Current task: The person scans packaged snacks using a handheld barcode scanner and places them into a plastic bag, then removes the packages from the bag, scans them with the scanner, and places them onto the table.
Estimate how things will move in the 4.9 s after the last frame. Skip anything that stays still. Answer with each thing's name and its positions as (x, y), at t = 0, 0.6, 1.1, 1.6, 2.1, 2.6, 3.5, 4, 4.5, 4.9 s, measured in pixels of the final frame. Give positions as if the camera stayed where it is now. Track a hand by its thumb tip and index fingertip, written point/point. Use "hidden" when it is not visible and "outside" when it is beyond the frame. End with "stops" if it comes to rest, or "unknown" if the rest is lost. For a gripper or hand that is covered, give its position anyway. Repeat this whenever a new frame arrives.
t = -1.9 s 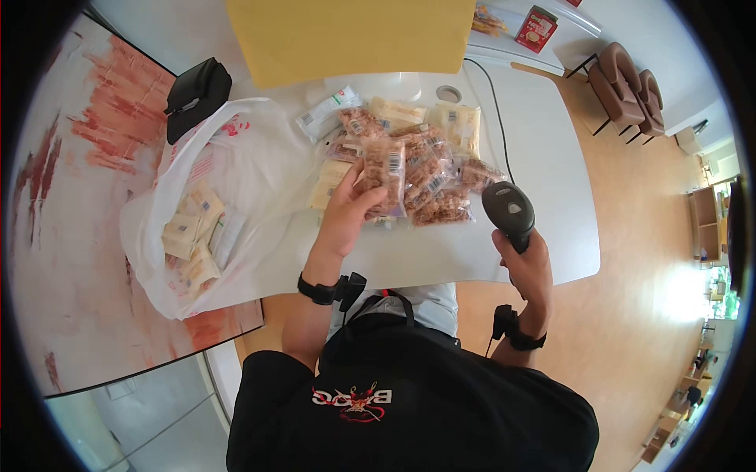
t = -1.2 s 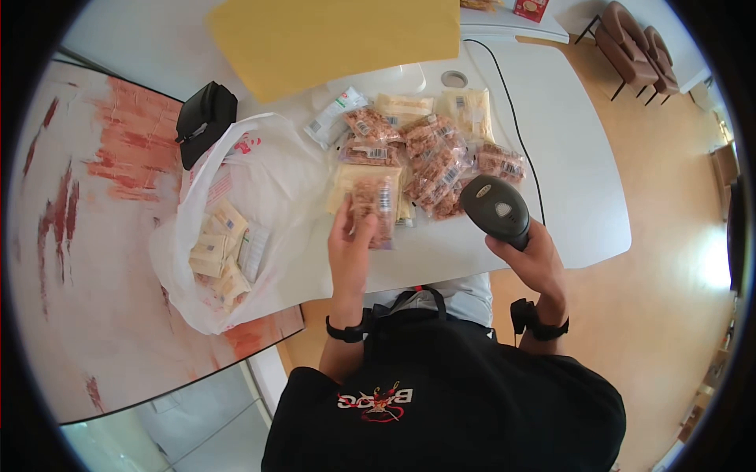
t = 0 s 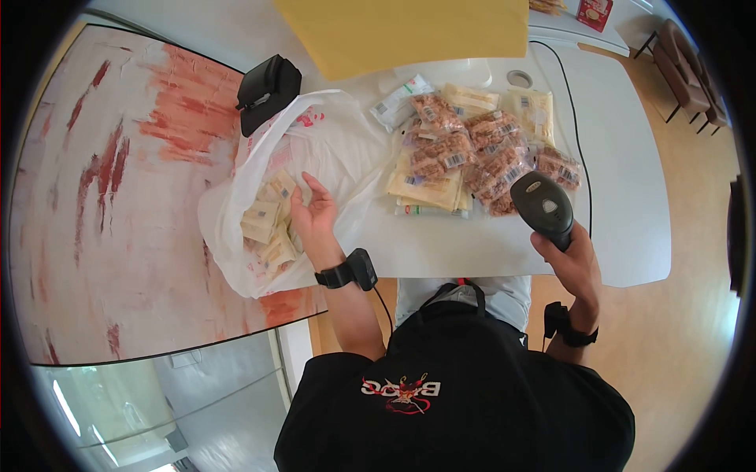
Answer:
white snack packet with green and red label: (295, 234) (299, 224) (370, 159) (454, 167) (383, 157) (422, 106) (432, 98) stops
left hand: (295, 188)/(306, 180) (307, 200)/(316, 191) (361, 178)/(369, 173) (422, 203)/(441, 184) (351, 187)/(360, 175) (389, 115)/(395, 119) (291, 185)/(294, 177) (283, 188)/(289, 178) (282, 191)/(289, 183) (289, 187)/(290, 180)

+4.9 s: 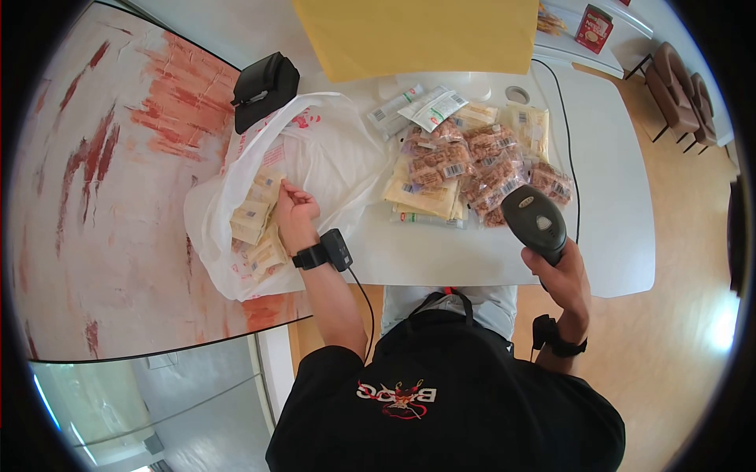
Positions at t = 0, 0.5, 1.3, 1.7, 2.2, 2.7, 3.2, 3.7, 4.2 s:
black handheld barcode scanner: (535, 222) (537, 224) (531, 231) (508, 235) (557, 212) (578, 221) (570, 216) (561, 209) (548, 211)
pale yellow snack packet: (265, 191) (262, 192) (401, 175) (453, 186) (436, 159) (493, 106) (494, 132) stops
left hand: (281, 188)/(283, 182) (282, 178)/(281, 174) (359, 189)/(376, 166) (419, 195)/(437, 179) (391, 155)/(412, 147) (488, 83)/(480, 83) (513, 177)/(503, 127) (500, 168)/(484, 139) (251, 199)/(248, 197)
right hand: (526, 254)/(529, 243) (528, 257)/(531, 244) (524, 264)/(526, 242) (505, 274)/(505, 246) (545, 241)/(545, 239) (562, 246)/(562, 248) (557, 242)/(555, 244) (544, 234)/(543, 231) (534, 238)/(533, 230)

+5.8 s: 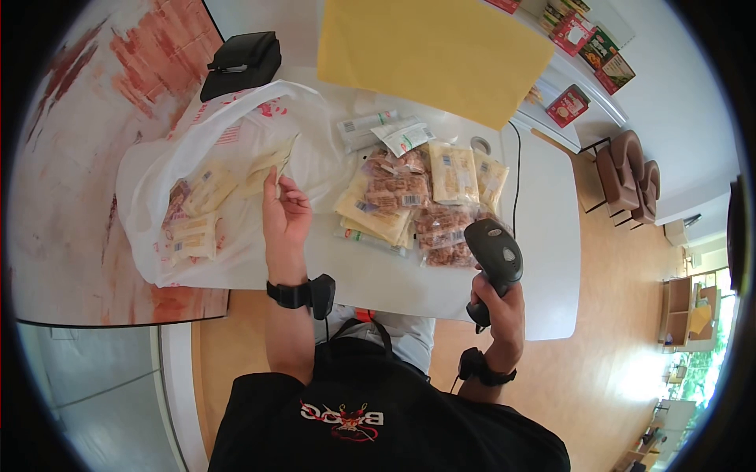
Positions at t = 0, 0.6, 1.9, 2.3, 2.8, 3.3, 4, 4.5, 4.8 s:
black handheld barcode scanner: (494, 256) (497, 253) (519, 197) (526, 188) (528, 208) (517, 220) (498, 218) stops
pale yellow snack packet: (269, 168) (387, 150) (397, 160) (402, 173) (453, 153) (469, 208) (472, 195) stops
pale yellow snack packet: hidden hidden hidden hidden hidden hidden (197, 175) (216, 160) (228, 151)
left hand: (268, 173)/(277, 174) (403, 170)/(400, 151) (380, 155)/(394, 143) (384, 160)/(396, 147) (447, 148)/(441, 124) (477, 217)/(495, 190) (341, 122)/(328, 106) (234, 107)/(223, 95) (222, 121)/(213, 113)
right hand: (479, 279)/(476, 284) (481, 277)/(479, 280) (509, 216)/(505, 219) (518, 202)/(516, 210) (522, 229)/(519, 218) (513, 246)/(508, 228) (496, 245)/(491, 220) stops

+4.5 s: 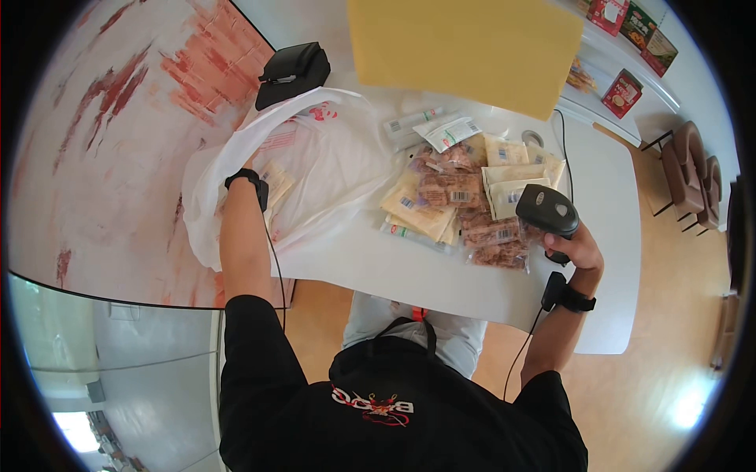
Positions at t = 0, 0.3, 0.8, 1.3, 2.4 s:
black handheld barcode scanner: (548, 212) (547, 212) (538, 211) (544, 226) (525, 259)
pale yellow snack packet: (268, 162) (279, 154) (297, 141) (412, 181) (451, 170)
left hand: (286, 114)/(276, 104) (275, 127)/(267, 120) (301, 135)/(297, 134) (414, 183)/(415, 168) (447, 174)/(439, 148)
right hand: (546, 239)/(543, 213) (544, 238)/(541, 216) (535, 238)/(534, 223) (536, 259)/(537, 243) (517, 292)/(525, 259)

